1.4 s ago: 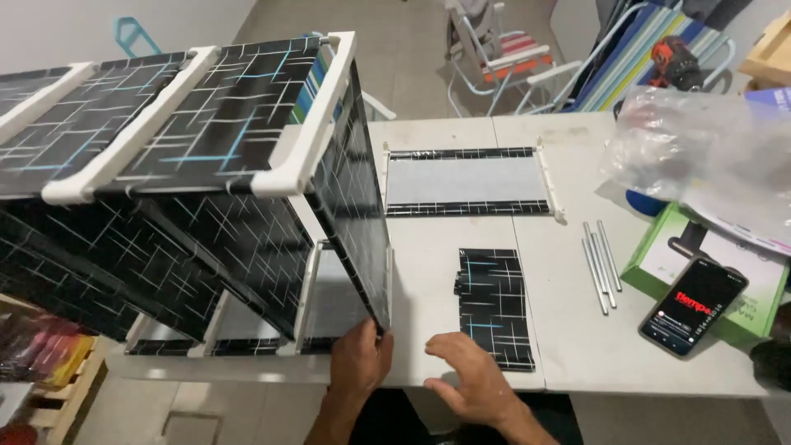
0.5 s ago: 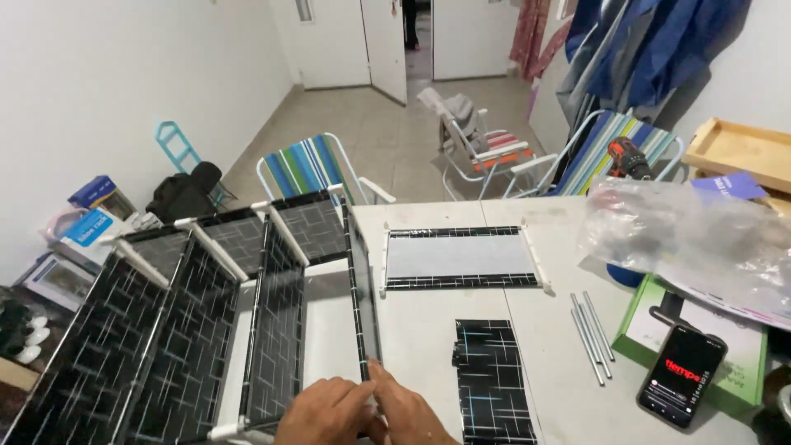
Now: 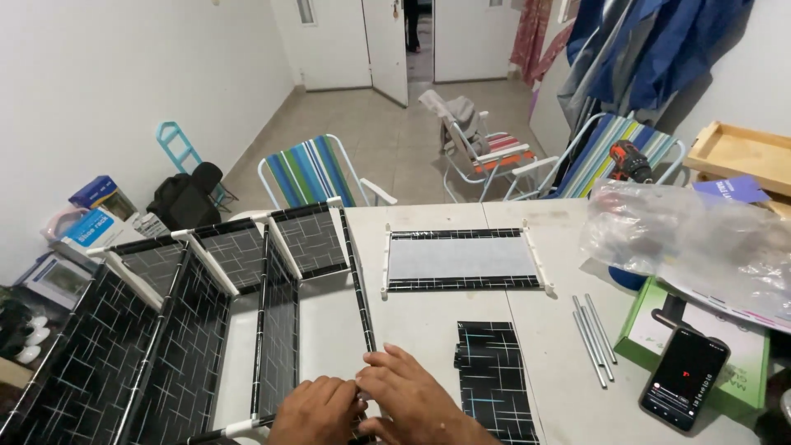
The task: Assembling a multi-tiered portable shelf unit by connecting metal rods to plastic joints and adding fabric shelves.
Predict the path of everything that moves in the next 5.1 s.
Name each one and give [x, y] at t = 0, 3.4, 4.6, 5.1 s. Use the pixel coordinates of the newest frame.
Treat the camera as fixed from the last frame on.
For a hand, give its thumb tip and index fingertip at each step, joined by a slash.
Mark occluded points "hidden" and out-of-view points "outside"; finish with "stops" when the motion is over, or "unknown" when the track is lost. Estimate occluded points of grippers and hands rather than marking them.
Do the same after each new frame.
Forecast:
black patterned fabric shelf unit: [210, 340] [296, 273] [259, 347] [231, 364]
fabric shelf panel with white end brackets: [360, 297] [386, 276] [392, 285] [388, 305]
black patterned fabric side sleeve: hidden [304, 219] [331, 206] hidden
black patterned fabric side sleeve: [311, 241] [376, 365] outside [330, 247]
left hand: [358, 394]/[351, 399] [325, 291]/[317, 294] [325, 167]/[331, 161] outside
right hand: [352, 428]/[358, 386] outside outside outside

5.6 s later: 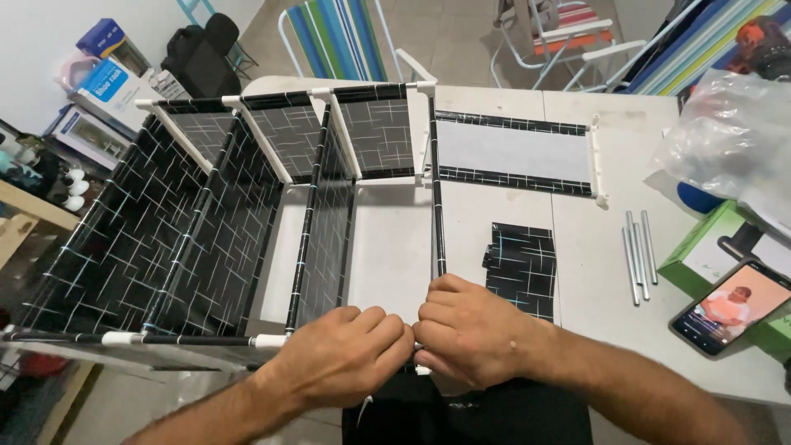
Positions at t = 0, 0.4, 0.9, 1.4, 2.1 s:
black patterned fabric shelf unit: [247, 229] [244, 208] [208, 249] [184, 187] [182, 182]
fabric shelf panel with white end brackets: [436, 210] [435, 197] [440, 232] [475, 209] [451, 192]
black patterned fabric side sleeve: hidden hidden [325, 271] [347, 203] [340, 162]
black patterned fabric side sleeve: [377, 133] [381, 126] hidden hidden [371, 335]
left hand: [401, 344]/[395, 339] [380, 325]/[388, 316] [379, 137]/[370, 154] [379, 442]/[341, 321] [340, 242]/[318, 264]
right hand: [412, 356]/[433, 342] [412, 350]/[405, 316] [399, 378]/[401, 362] [393, 404]/[422, 353] [382, 299]/[398, 282]

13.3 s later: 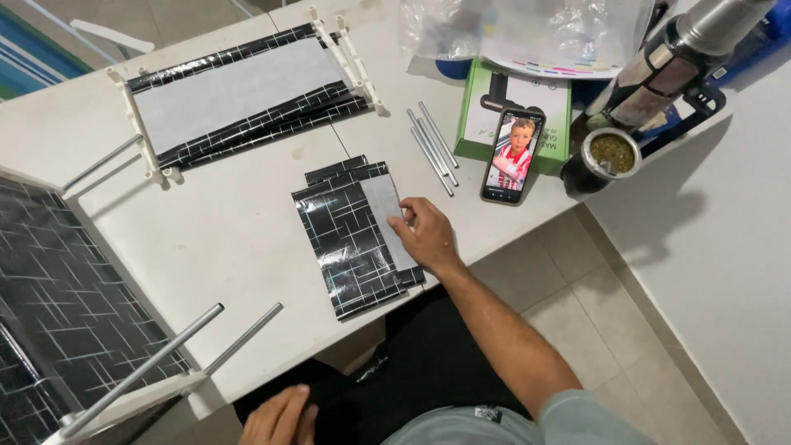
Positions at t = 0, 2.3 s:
black patterned fabric shelf unit: [62, 315] [29, 297]
black patterned fabric side sleeve: [356, 241] [350, 206]
silver metal rod: [146, 367] [183, 310]
left hand: [310, 402]/[304, 385] [41, 431]/[50, 401]
right hand: [390, 218]/[400, 207] outside/[75, 412]

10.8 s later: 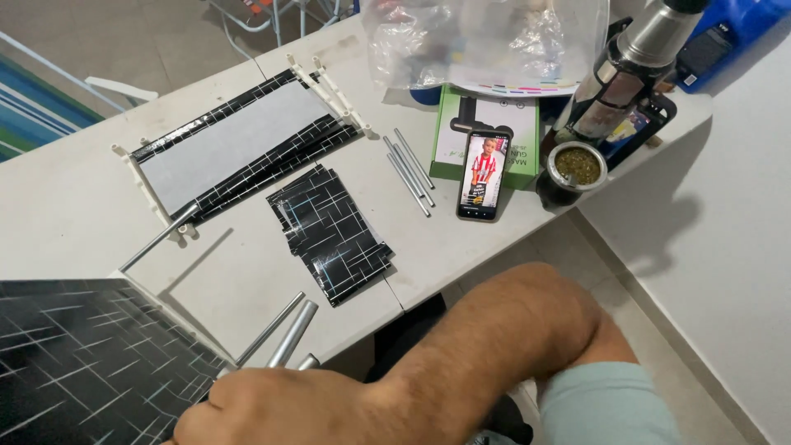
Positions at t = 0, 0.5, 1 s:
black patterned fabric shelf unit: [87, 358] outside outside
silver metal rod: [289, 340] [28, 127] [176, 209]
right hand: outside [54, 413]/[92, 359] outside/[45, 348]

